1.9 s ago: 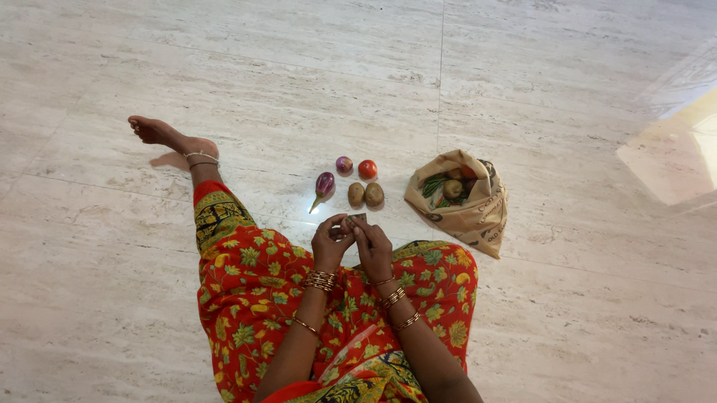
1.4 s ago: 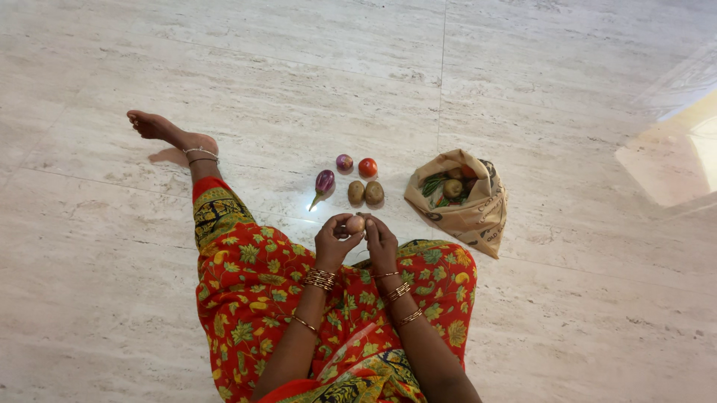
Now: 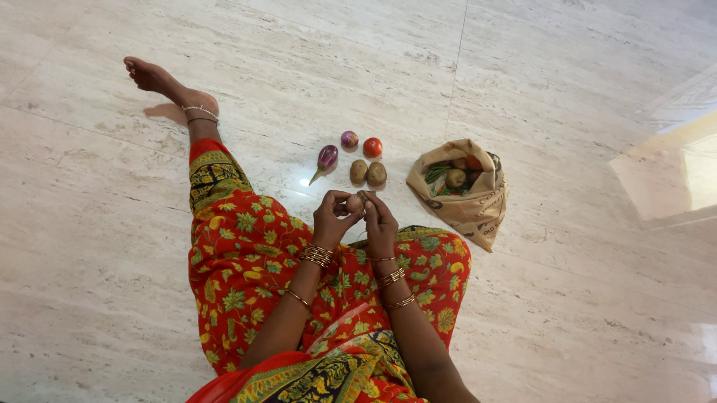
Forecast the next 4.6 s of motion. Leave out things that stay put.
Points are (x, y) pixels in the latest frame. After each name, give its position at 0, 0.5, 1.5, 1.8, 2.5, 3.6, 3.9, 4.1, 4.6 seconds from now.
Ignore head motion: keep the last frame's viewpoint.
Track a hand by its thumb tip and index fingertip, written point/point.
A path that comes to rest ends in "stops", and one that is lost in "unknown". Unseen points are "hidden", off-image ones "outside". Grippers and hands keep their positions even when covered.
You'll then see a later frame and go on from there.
right hand: (369, 204)/(367, 194) (353, 213)/(354, 201) (363, 212)/(365, 200) (372, 210)/(365, 205) (372, 210)/(367, 203) (362, 215)/(365, 201) (365, 214)/(367, 201) (369, 212)/(362, 205) (360, 218)/(362, 205)

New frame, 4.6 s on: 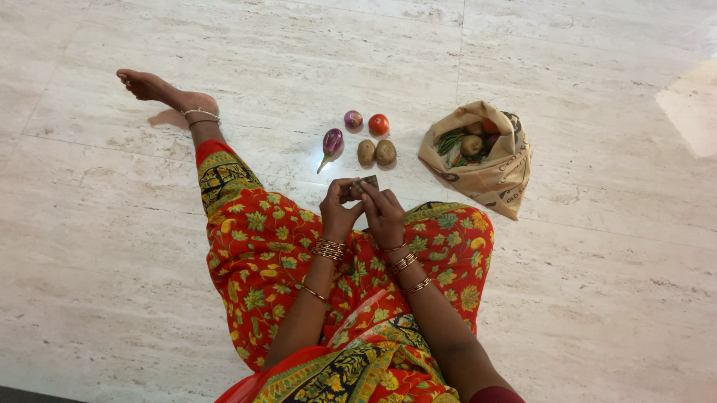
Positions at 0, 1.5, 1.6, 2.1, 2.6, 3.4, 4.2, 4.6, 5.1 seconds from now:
small pale pink onion: (357, 190) (356, 194) (359, 195) (363, 198) (368, 198) (363, 201) (366, 202) (373, 204) (374, 203)
small dark scrub pad: (367, 184) (367, 185) (371, 184) (371, 187) (379, 188) (372, 190) (373, 192) (383, 193) (383, 194)
left hand: (368, 197)/(356, 181) (366, 199)/(357, 182) (368, 200)/(358, 184) (370, 204)/(360, 188) (374, 208)/(366, 187) (370, 209)/(363, 190) (375, 211)/(359, 181) stops
right hand: (365, 196)/(365, 183) (364, 198)/(364, 186) (368, 197)/(368, 185) (368, 199)/(367, 187) (382, 195)/(380, 186) (372, 202)/(372, 190) (374, 203)/(374, 192) (383, 198)/(382, 194) (386, 193)/(386, 191)

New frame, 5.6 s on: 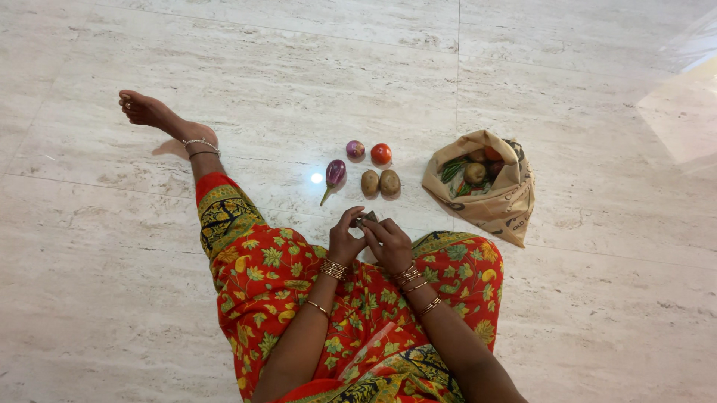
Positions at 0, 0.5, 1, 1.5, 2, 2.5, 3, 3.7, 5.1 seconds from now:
small dark scrub pad: (369, 218) (379, 210) (378, 209) (368, 217) (383, 217) stops
right hand: (366, 230)/(366, 219) (383, 213)/(380, 207) (377, 219)/(377, 209) (369, 229)/(367, 218) (389, 218)/(383, 218) (382, 225)/(381, 215) (379, 220)/(377, 211) (391, 217)/(387, 213) (380, 227)/(378, 215)

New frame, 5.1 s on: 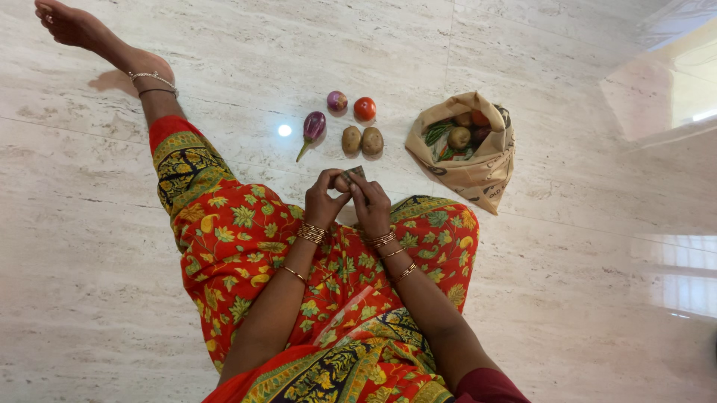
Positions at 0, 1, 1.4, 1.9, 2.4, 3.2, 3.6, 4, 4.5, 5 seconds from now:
small pale pink onion: (342, 184) (340, 184) (334, 182) (311, 123) (308, 109) (310, 105) stops
small dark scrub pad: (354, 175) (350, 180) (346, 177) (345, 176) stops
left hand: (353, 190)/(340, 171) (349, 193)/(338, 174) (345, 187)/(335, 168) (325, 128)/(307, 112) (317, 117)/(305, 98) (320, 116)/(307, 91) (323, 126)/(294, 95) (317, 114)/(307, 97) (321, 115)/(299, 88) (319, 144)/(299, 124)
right hand: (353, 188)/(353, 175) (353, 184)/(349, 181) (347, 189)/(349, 175) (352, 182)/(346, 179) (348, 177)/(341, 175) (348, 173)/(339, 172) (346, 174)/(337, 174) (347, 175)/(338, 176) stops

